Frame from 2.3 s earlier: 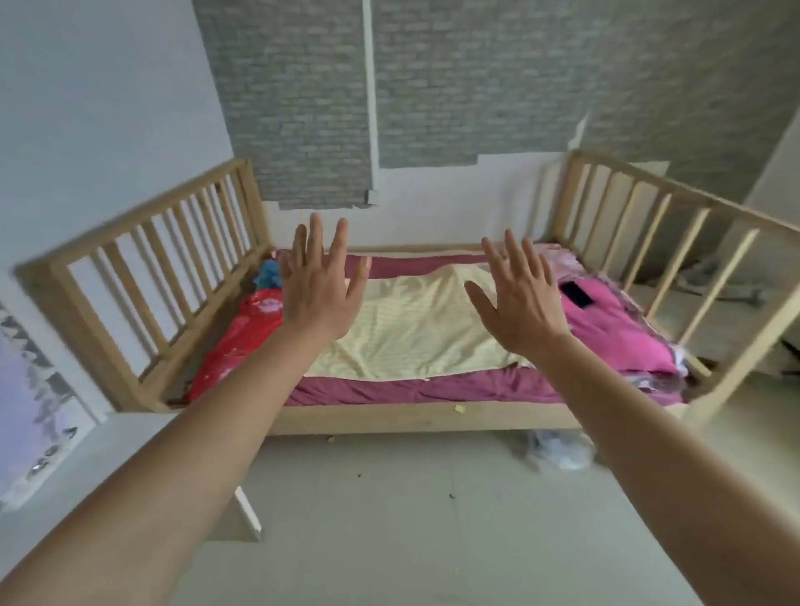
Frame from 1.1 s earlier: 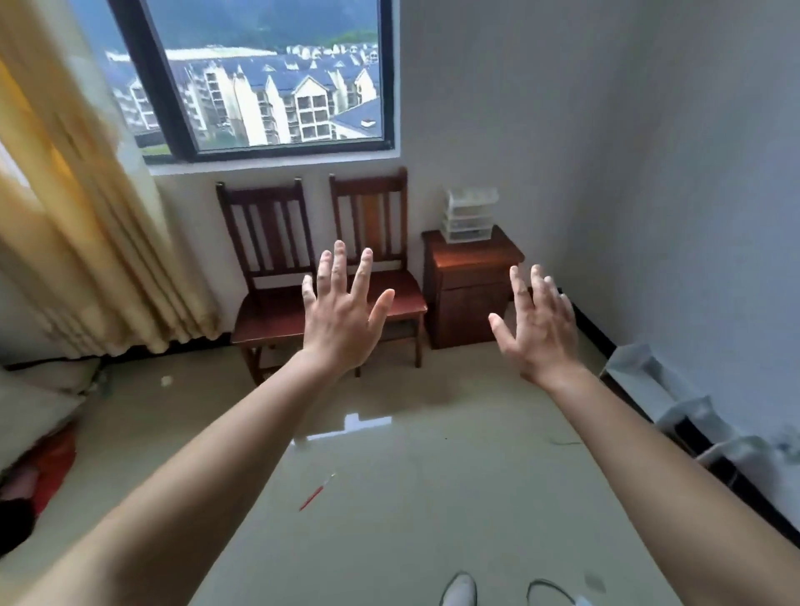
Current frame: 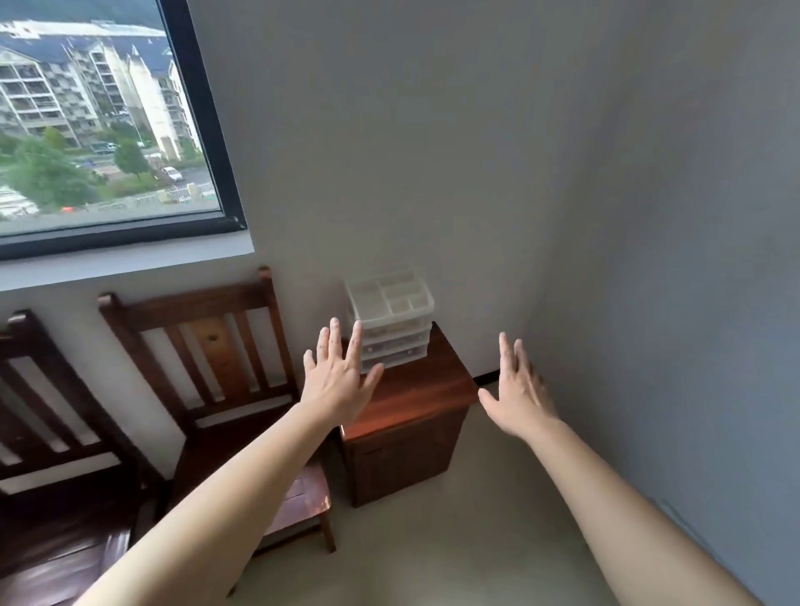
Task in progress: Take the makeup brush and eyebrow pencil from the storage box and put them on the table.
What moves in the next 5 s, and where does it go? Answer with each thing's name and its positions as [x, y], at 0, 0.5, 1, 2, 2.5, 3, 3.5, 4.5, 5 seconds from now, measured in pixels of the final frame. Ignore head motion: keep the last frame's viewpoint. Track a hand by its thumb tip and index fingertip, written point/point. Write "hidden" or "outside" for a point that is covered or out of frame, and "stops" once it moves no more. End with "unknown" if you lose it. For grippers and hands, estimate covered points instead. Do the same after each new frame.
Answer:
clear plastic drawer: [395, 330] [395, 330] [395, 330] [400, 329] [402, 340] [401, 342] [402, 340] [404, 328] [407, 317]
bunch of yellow makeup brushes: hidden hidden hidden hidden [410, 307] [410, 307] [403, 311] [420, 265] [442, 279]
left hand: [380, 360]/[354, 319] [390, 313]/[355, 301] [372, 311]/[365, 321] [366, 319]/[358, 335] [375, 353]/[362, 359] [365, 357]/[362, 360] [363, 359]/[361, 361] [364, 347]/[369, 345] [374, 339]/[375, 336]
right hand: [482, 385]/[510, 332] [451, 328]/[469, 295] [424, 323]/[428, 314] [415, 323]/[429, 313] [434, 348]/[443, 334] [414, 354]/[402, 339] [409, 356]/[403, 352] [408, 310]/[426, 311] [438, 319]/[437, 317]

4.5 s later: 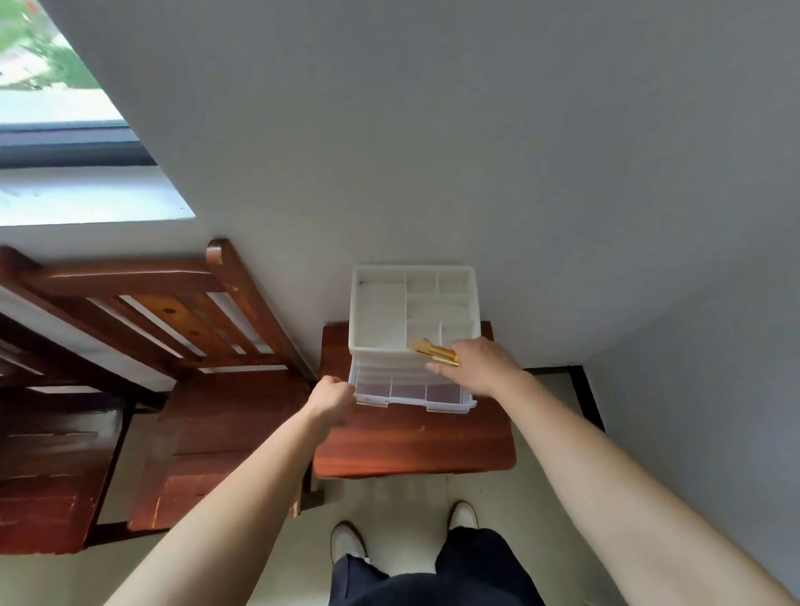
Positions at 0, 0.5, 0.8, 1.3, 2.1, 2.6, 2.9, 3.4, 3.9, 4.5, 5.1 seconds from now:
clear plastic drawer: [412, 387] [416, 370] [419, 361] [406, 361] stops
bunch of yellow makeup brushes: [441, 355] [480, 363] [484, 338] [255, 352] hidden hidden hidden hidden hidden hidden hidden
left hand: [348, 394]/[355, 393] [367, 384]/[371, 378] [386, 362]/[385, 360] [116, 457]/[46, 438] unknown
right hand: [425, 367]/[456, 370] [478, 373]/[479, 366] [476, 352]/[483, 347] [258, 348]/[275, 338] unknown

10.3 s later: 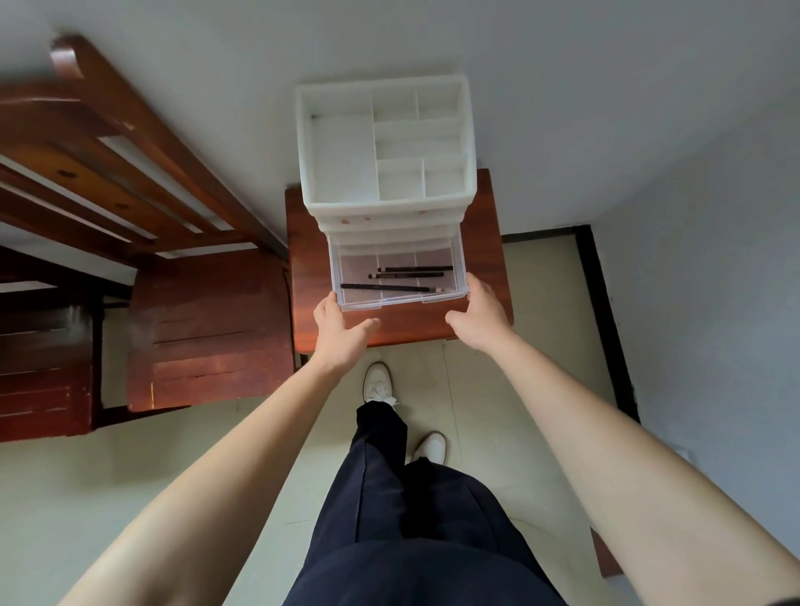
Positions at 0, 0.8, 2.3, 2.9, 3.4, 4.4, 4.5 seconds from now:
clear plastic drawer: [399, 271] [399, 271] [393, 235] [393, 240] [393, 240] hidden hidden
bunch of black eyebrow pencils: [402, 277] [384, 295] [456, 254] [485, 129] outside hidden hidden
left hand: [374, 317]/[331, 292] [329, 291]/[336, 289] [337, 232]/[314, 228] [273, 160]/[231, 120] unknown
right hand: [453, 316]/[469, 272] [409, 304]/[401, 279] [450, 243]/[449, 224] [469, 144]/[458, 138] outside unknown

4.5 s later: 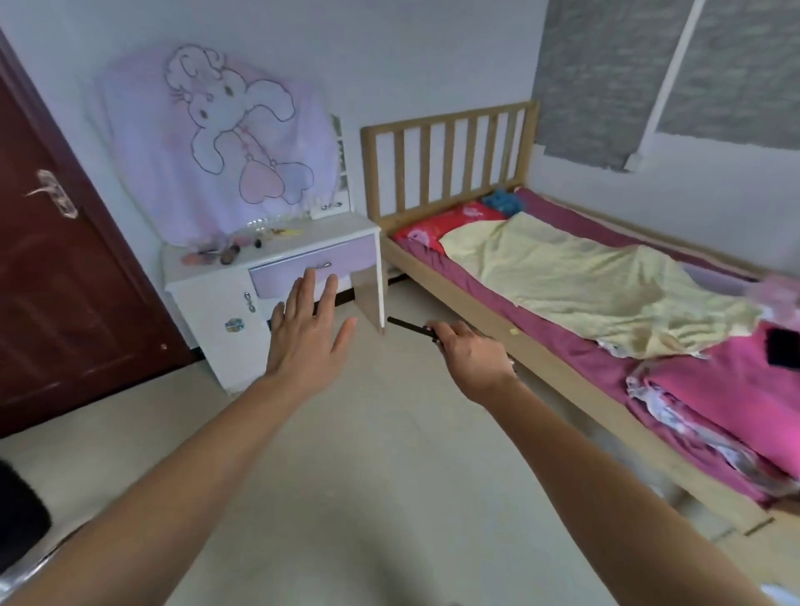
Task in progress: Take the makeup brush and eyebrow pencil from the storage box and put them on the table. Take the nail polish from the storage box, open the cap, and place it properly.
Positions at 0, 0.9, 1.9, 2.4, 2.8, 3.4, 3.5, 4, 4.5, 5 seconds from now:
bunch of black eyebrow pencils: [422, 331] [325, 184] [296, 201] [283, 215] [287, 207] hidden hidden hidden hidden hidden
left hand: [350, 318]/[330, 281] [288, 184]/[273, 176] [287, 223]/[279, 221] [276, 234]/[272, 227] [278, 204]/[275, 202] [383, 132]/[388, 116] [408, 127]/[416, 107] [531, 233]/[575, 197] outside unknown
right hand: [442, 341]/[430, 321] [341, 196]/[333, 191] [302, 207]/[303, 210] [288, 224]/[291, 223] [301, 205]/[305, 204] [406, 155]/[421, 141] [428, 156]/[448, 137] [508, 300]/[555, 287] unknown

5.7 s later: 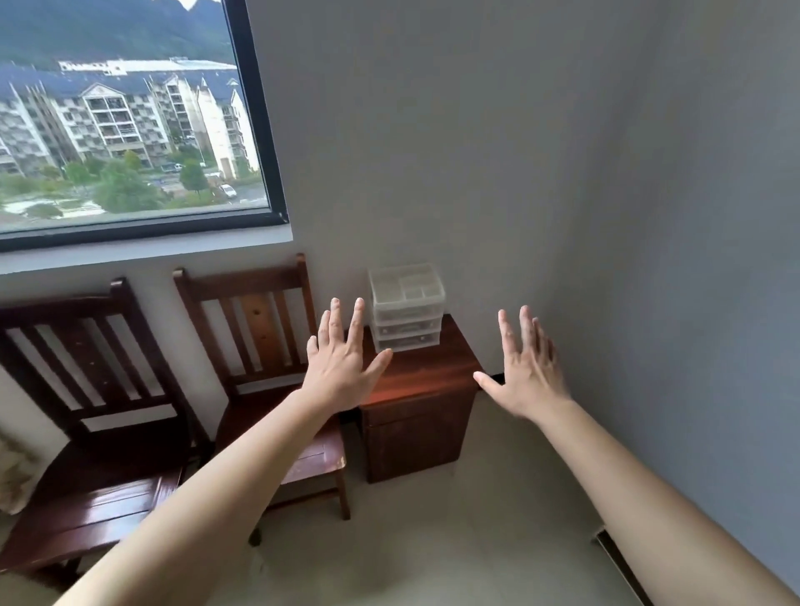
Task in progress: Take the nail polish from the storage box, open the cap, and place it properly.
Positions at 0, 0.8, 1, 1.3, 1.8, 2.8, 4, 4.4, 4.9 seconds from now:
dark blue and white nail polish: hidden hidden hidden hidden hidden [422, 341] [420, 358] [433, 341] [445, 347]
left hand: [389, 347]/[357, 298] [401, 298]/[366, 284] [396, 319]/[367, 312] [392, 343]/[380, 332] [397, 347]/[380, 340] [397, 372]/[384, 363] [399, 358]/[393, 347] [404, 362]/[400, 350] [407, 359]/[409, 354]
right hand: [474, 368]/[510, 308] [451, 289]/[467, 263] [444, 311]/[457, 288] [429, 335]/[445, 320] [431, 347]/[440, 336] [403, 356]/[414, 341] [422, 366]/[421, 354] [431, 348]/[430, 341] [440, 355]/[440, 346]

